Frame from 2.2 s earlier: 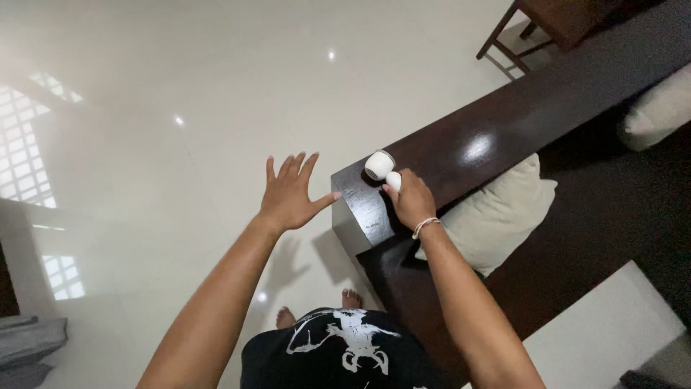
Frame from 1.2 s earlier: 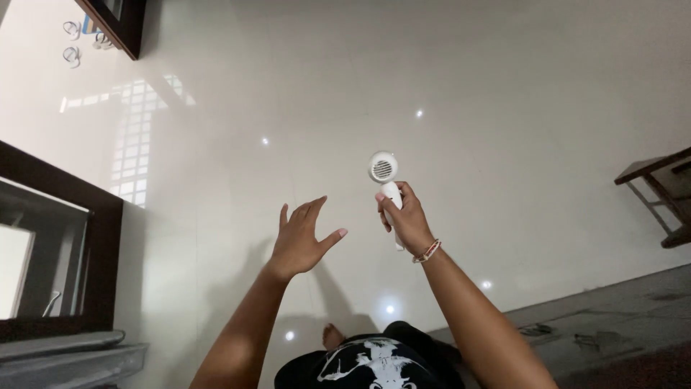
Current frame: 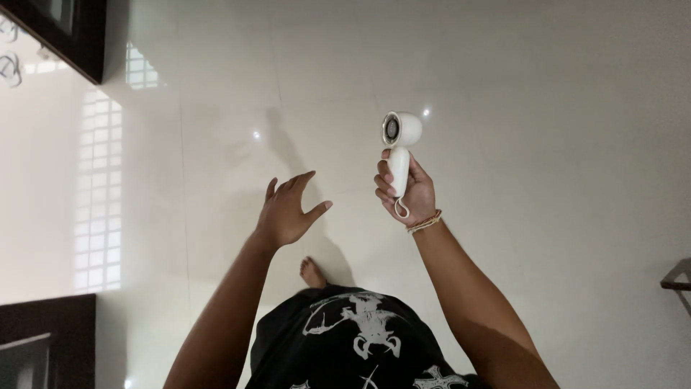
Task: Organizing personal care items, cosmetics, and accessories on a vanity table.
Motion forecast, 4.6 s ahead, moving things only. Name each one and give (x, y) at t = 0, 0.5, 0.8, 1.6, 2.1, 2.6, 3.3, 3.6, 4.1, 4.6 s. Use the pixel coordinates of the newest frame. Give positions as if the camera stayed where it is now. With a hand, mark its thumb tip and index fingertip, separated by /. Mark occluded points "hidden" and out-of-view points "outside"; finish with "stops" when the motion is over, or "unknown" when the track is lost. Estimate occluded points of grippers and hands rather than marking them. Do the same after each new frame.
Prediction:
white handheld fan: (401, 150) (385, 160) (401, 153) (400, 161) (404, 156) (408, 180) (383, 182) (428, 150) (437, 126) (385, 88)
left hand: (330, 205)/(310, 172) (320, 203)/(304, 168) (318, 204)/(304, 170) (322, 198)/(309, 164) (317, 211)/(305, 175) (292, 204)/(291, 173) (266, 163)/(273, 130) (303, 133)/(307, 104) (314, 121)/(317, 91) (299, 86)/(301, 56)
right hand: (408, 154)/(386, 157) (393, 164)/(371, 170) (406, 160)/(384, 164) (410, 164)/(384, 169) (412, 162)/(388, 163) (394, 193)/(392, 181) (361, 187)/(369, 179) (407, 154)/(413, 148) (415, 131)/(425, 124) (368, 101)/(388, 100)

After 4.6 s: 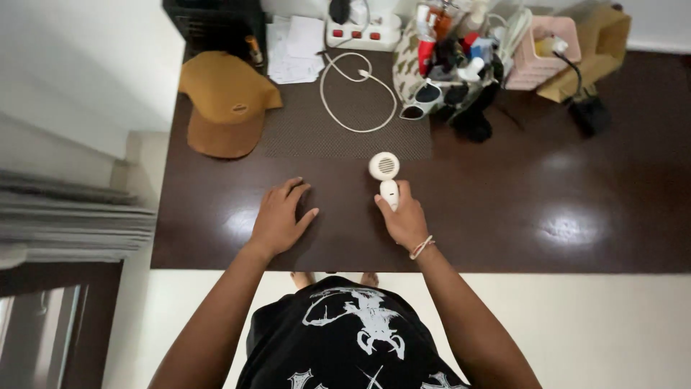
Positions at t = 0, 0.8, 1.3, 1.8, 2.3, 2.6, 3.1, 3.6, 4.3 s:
white handheld fan: (387, 179) (384, 180) (413, 188) (404, 192) (277, 202) (248, 189) (333, 191) (530, 209) (606, 178)
left hand: (314, 213)/(306, 186) (309, 207)/(300, 169) (309, 208)/(300, 173) (268, 242)/(244, 217) (206, 237)/(176, 199) (198, 226)/(171, 185) (198, 230)/(177, 187) (366, 218)/(366, 194) (549, 156)/(555, 141)
right hand: (377, 197)/(392, 187) (373, 194)/(387, 190) (392, 198)/(404, 187) (392, 207)/(405, 194) (278, 220)/(288, 200) (248, 206)/(260, 188) (326, 202)/(329, 197) (516, 217)/(521, 214) (593, 186)/(601, 186)

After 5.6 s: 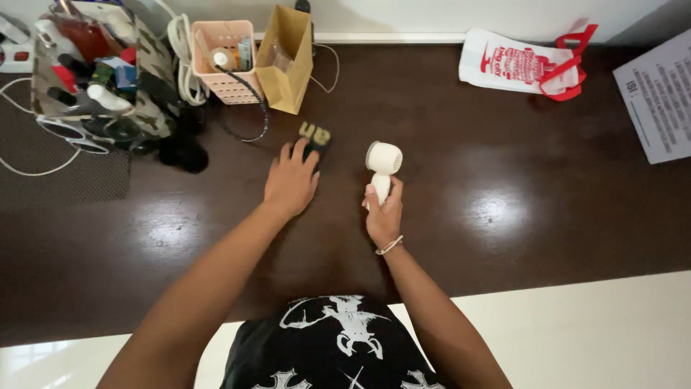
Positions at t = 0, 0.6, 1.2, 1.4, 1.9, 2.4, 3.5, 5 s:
white handheld fan: (382, 172) (381, 178) (382, 177) (375, 176) (363, 162) (364, 160) (317, 153) (286, 92)
black pouch with gold lettering: (309, 146) (179, 216) (24, 220) stops
brown paper bag: (284, 59) (284, 59) (284, 59) (291, 56) (298, 63) (263, 79) (114, 175) (66, 218)
left hand: (319, 178)/(313, 154) (216, 231)/(203, 216) (290, 143)/(279, 111) (303, 100)/(288, 58) (298, 102)/(294, 90) (264, 121)/(259, 111) (123, 217)/(114, 218) (280, 106)/(271, 89)
right hand: (370, 186)/(381, 178) (367, 191)/(381, 182) (369, 189)/(385, 182) (365, 189)/(384, 179) (351, 176)/(366, 168) (351, 173)/(367, 166) (309, 171)/(326, 158) (285, 118)/(297, 96)

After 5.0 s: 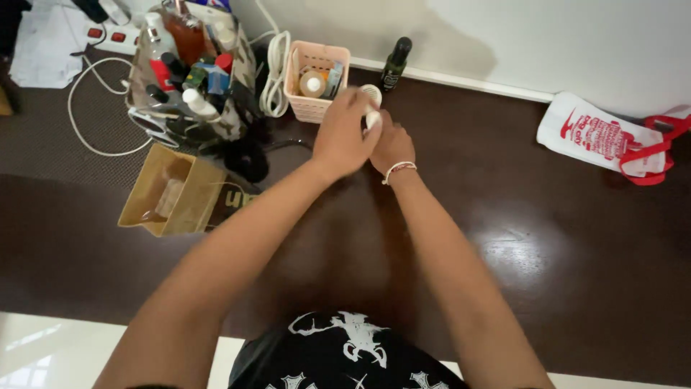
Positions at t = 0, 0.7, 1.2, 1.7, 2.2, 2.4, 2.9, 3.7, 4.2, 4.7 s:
white handheld fan: (370, 107) (360, 109) (373, 106) (372, 104) (369, 86) (369, 87) (371, 102) (374, 120) (371, 128) (368, 123)
dark spray bottle: (395, 65) (397, 48) (330, 117) (300, 108) (304, 119) stops
left hand: (378, 122)/(373, 105) (398, 67)/(390, 44) (342, 129)/(326, 103) (311, 121)/(292, 100) (327, 154)/(313, 130) (348, 178)/(345, 155) (365, 182)/(359, 163) (378, 186)/(375, 168) (376, 187)/(374, 169) (375, 182)/(371, 163)
right hand: (365, 132)/(379, 113) (364, 134)/(378, 121) (369, 128)/(382, 104) (367, 127)/(383, 100) (365, 109)/(379, 87) (366, 110)/(378, 88) (371, 124)/(379, 102) (375, 140)/(383, 116) (374, 147)/(384, 126) (373, 144)/(381, 123)

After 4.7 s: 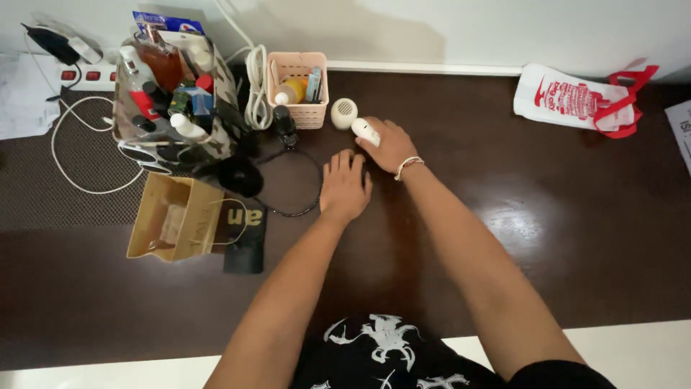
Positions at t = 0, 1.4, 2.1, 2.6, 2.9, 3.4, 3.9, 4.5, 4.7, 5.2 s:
white handheld fan: (353, 121) (348, 106) (353, 97) (358, 89) (357, 113) (365, 95) (365, 93) (367, 122) (374, 102) (379, 91)
right hand: (360, 141)/(366, 120) (359, 126)/(361, 102) (362, 116)/(366, 93) (366, 109)/(371, 88) (367, 132)/(370, 110) (373, 115)/(377, 95) (373, 113)/(378, 92) (379, 141)/(379, 118) (383, 121)/(386, 97) (388, 112)/(392, 92)

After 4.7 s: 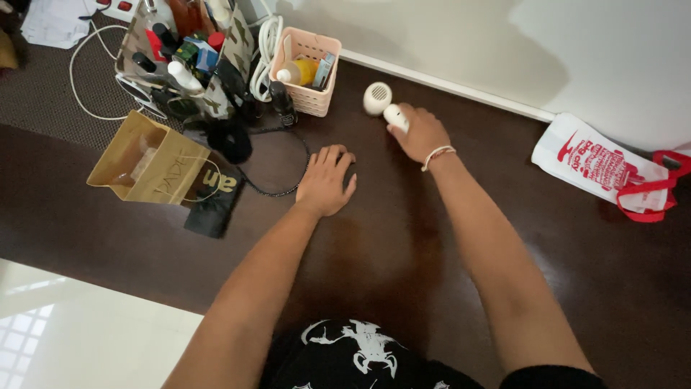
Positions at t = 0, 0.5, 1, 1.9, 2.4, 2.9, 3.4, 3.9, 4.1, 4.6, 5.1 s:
white handheld fan: (387, 107) (394, 97) (384, 133) (398, 114) (400, 127) (417, 101) (390, 139) (404, 117) (391, 114) (378, 128) (379, 130)
left hand: (353, 178)/(351, 159) (354, 177)/(351, 159) (353, 178)/(351, 159) (354, 179)/(351, 160) (354, 179)/(351, 160) (354, 180)/(351, 162) (353, 181)/(351, 162) (355, 182)/(353, 164) (354, 182)/(352, 164) (322, 138)/(297, 120) (299, 120)/(273, 104)
right hand: (391, 129)/(400, 105) (398, 120)/(407, 101) (391, 155)/(399, 133) (402, 136)/(412, 115) (404, 150)/(414, 129) (418, 122)/(429, 106) (395, 161)/(406, 139) (407, 139)/(418, 120) (394, 136)/(404, 116) (381, 149)/(392, 127) (382, 151)/(390, 131)

